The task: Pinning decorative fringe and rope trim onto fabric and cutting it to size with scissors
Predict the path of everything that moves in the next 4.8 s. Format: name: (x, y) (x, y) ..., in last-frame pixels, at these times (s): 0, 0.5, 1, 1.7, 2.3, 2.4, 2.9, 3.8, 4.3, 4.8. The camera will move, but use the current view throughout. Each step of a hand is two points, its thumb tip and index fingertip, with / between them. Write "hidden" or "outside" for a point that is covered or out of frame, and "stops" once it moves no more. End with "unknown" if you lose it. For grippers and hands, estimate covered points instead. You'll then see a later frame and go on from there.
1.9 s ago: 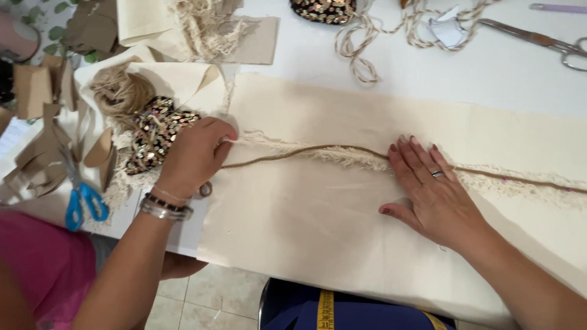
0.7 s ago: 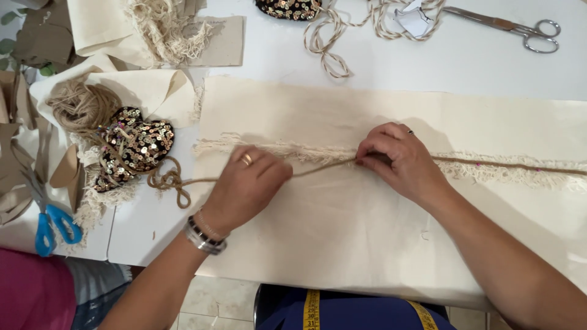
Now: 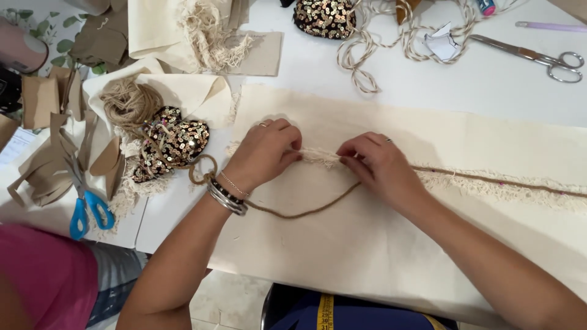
cream fringe trim strip: (321, 158) (316, 155) (312, 159) (303, 156) (294, 155) (292, 155) (268, 149) (283, 161) (246, 149) (236, 156)
left hand: (298, 155)/(295, 146) (306, 153)/(295, 147) (300, 153)/(292, 152) (290, 151)/(288, 143) (288, 151)/(281, 144) (286, 149)/(279, 142) (250, 149)/(250, 142) (236, 144)/(234, 145) (230, 145)/(227, 147) (226, 149)/(225, 147)
right hand: (345, 159)/(342, 155) (342, 162)/(330, 160) (341, 162)/(325, 159) (340, 163)/(321, 158) (318, 162)/(305, 159) (314, 163)/(302, 160) (312, 161)/(288, 151) (307, 155)/(278, 153) (299, 158)/(271, 151) (263, 146)/(243, 147)

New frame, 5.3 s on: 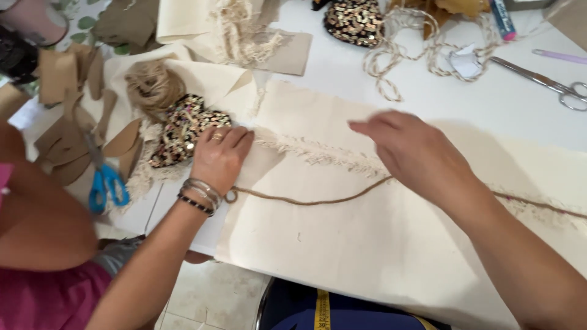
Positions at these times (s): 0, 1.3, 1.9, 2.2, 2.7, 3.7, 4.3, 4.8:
cream fringe trim strip: (339, 159) (376, 164) (372, 167) (371, 165) (373, 166) (376, 166) stops
brown jute rope: (349, 198) (349, 198) (349, 198) (349, 198) (349, 198) (349, 198) (349, 198) (372, 190)
left hand: (249, 140)/(253, 135) (363, 181)/(367, 165) (355, 184)/(369, 174) (356, 183)/(368, 171) (355, 180)/(366, 164) (356, 181)/(370, 163) stops
right hand: (383, 147)/(356, 131) (399, 176)/(390, 166) (393, 174)/(384, 173) (394, 173)/(383, 166) (397, 172)/(381, 159) (399, 181)/(388, 171) (399, 180)/(386, 176) (398, 180)/(391, 183)

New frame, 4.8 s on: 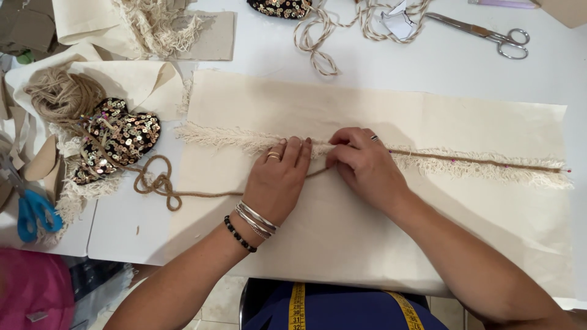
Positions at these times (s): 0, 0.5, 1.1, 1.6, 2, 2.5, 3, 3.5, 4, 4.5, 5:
cream fringe trim strip: (320, 149) (319, 147) (323, 149) (316, 147) (323, 151) (306, 149) (289, 146) (252, 141) (234, 135) (237, 136) (235, 143)
brown jute rope: (319, 171) (325, 165) (328, 165) (329, 164) (333, 167) (309, 172) stops
left hand: (300, 163)/(309, 142) (303, 165)/(312, 147) (303, 166)/(313, 148) (306, 171)/(319, 155) (304, 168)/(312, 148) (271, 172)/(279, 146) (218, 158)/(224, 139) (200, 151)/(205, 137) (199, 147)/(202, 140) stops
right hand: (340, 158)/(333, 163) (341, 152)/(328, 151) (345, 148)/(336, 152) (342, 151)/(333, 158) (351, 147)/(339, 152) (343, 154)/(329, 151) (333, 157)/(317, 154) (278, 150)/(266, 147) (252, 147)/(240, 147) (250, 146)/(236, 148) (241, 149)/(222, 152)

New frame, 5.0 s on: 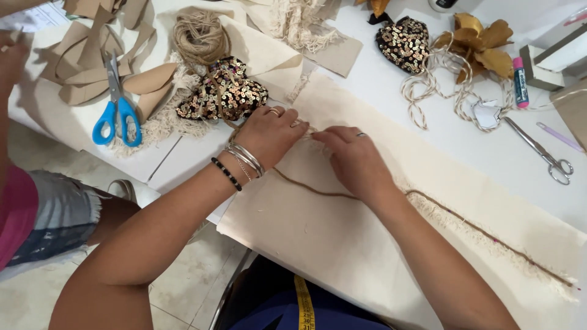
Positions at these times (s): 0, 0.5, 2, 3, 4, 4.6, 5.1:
cream fringe trim strip: (315, 143) (324, 150) (351, 172) (366, 177) (366, 177) (366, 177) (344, 153)
brown jute rope: (341, 195) (341, 195) (341, 195) (361, 200) (373, 197) (351, 197) (351, 197)
silver metal scissors: (542, 151) (542, 151) (542, 151) (534, 154) (557, 156) (384, 183) (370, 175)
left hand: (295, 130)/(302, 126) (312, 141)/(315, 139) (295, 145)/(315, 135) (311, 211)/(317, 200) (313, 191)/(316, 187) (314, 176)/(309, 170) (310, 168)/(303, 162)
right hand: (333, 150)/(317, 145) (351, 157)/(334, 150) (427, 165)/(410, 150) (537, 179)/(534, 164) (568, 183)/(571, 175) (403, 211)/(404, 216) (380, 190)/(394, 200)

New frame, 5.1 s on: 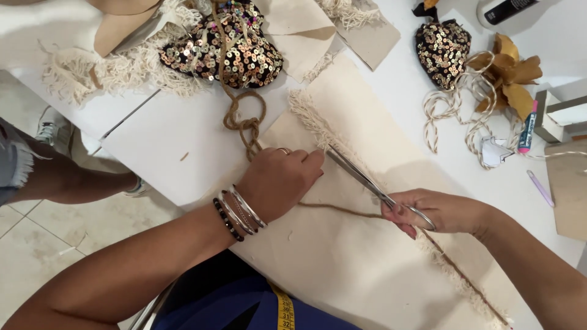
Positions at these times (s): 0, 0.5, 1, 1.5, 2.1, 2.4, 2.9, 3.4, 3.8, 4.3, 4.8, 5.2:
cream fringe trim strip: (344, 151) (339, 149) (339, 147) (338, 150) (339, 153) (342, 153) (344, 153) (347, 153) (354, 156) (354, 156) (366, 178) (370, 182)
silver metal scissors: (378, 192) (369, 182) (375, 187) (379, 182) (380, 181) (391, 185) (378, 177) (380, 180) (381, 182) (424, 213) (424, 243) (403, 227)
left hand: (318, 169)/(313, 161) (318, 162)/(306, 151) (319, 149)/(306, 149) (323, 151)/(316, 147) (315, 154)/(310, 153) (317, 148)/(313, 137) (318, 150)/(313, 144) (315, 158)/(308, 155) (315, 160)/(308, 157) (314, 171)/(311, 171) (321, 153)/(315, 161) (321, 143)/(319, 140)
right hand: (391, 216)/(398, 227) (375, 204)/(397, 221) (382, 193)/(397, 220) (381, 199)/(400, 219) (376, 202)/(396, 220) (393, 198)/(413, 219) (370, 196)/(392, 216) (367, 194)/(392, 215) (363, 196)/(388, 215) (413, 240)/(431, 251) (412, 270)/(412, 279) (382, 230)/(400, 253)

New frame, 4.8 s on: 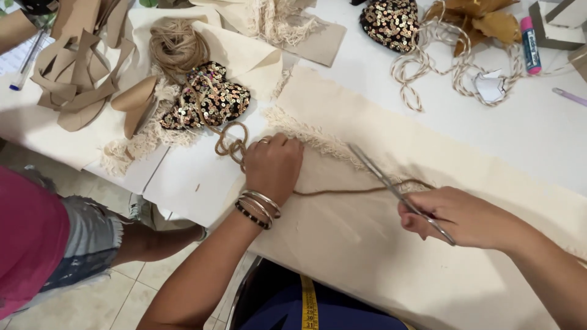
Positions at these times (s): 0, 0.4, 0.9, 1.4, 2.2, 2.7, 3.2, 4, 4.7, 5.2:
cream fringe trim strip: (344, 154) (346, 155) (332, 146) (342, 151) (377, 175) (369, 166) (368, 161) (371, 163) stops
silver metal scissors: (394, 189) (358, 179) (335, 159) (342, 183) (276, 76) (268, 93) stops
left hand: (295, 146)/(293, 155) (292, 138)/(290, 137) (292, 142)/(289, 142) (270, 143)/(268, 144) (277, 138)/(279, 124) (283, 145)/(279, 125) (286, 149)/(274, 141) (301, 161)/(295, 137) (303, 177)/(299, 149) (292, 162)/(283, 140)
right hand: (401, 219)/(414, 229) (358, 190)/(391, 209) (331, 172)/(365, 186) (341, 205)/(375, 209) (282, 115)/(292, 107) stops

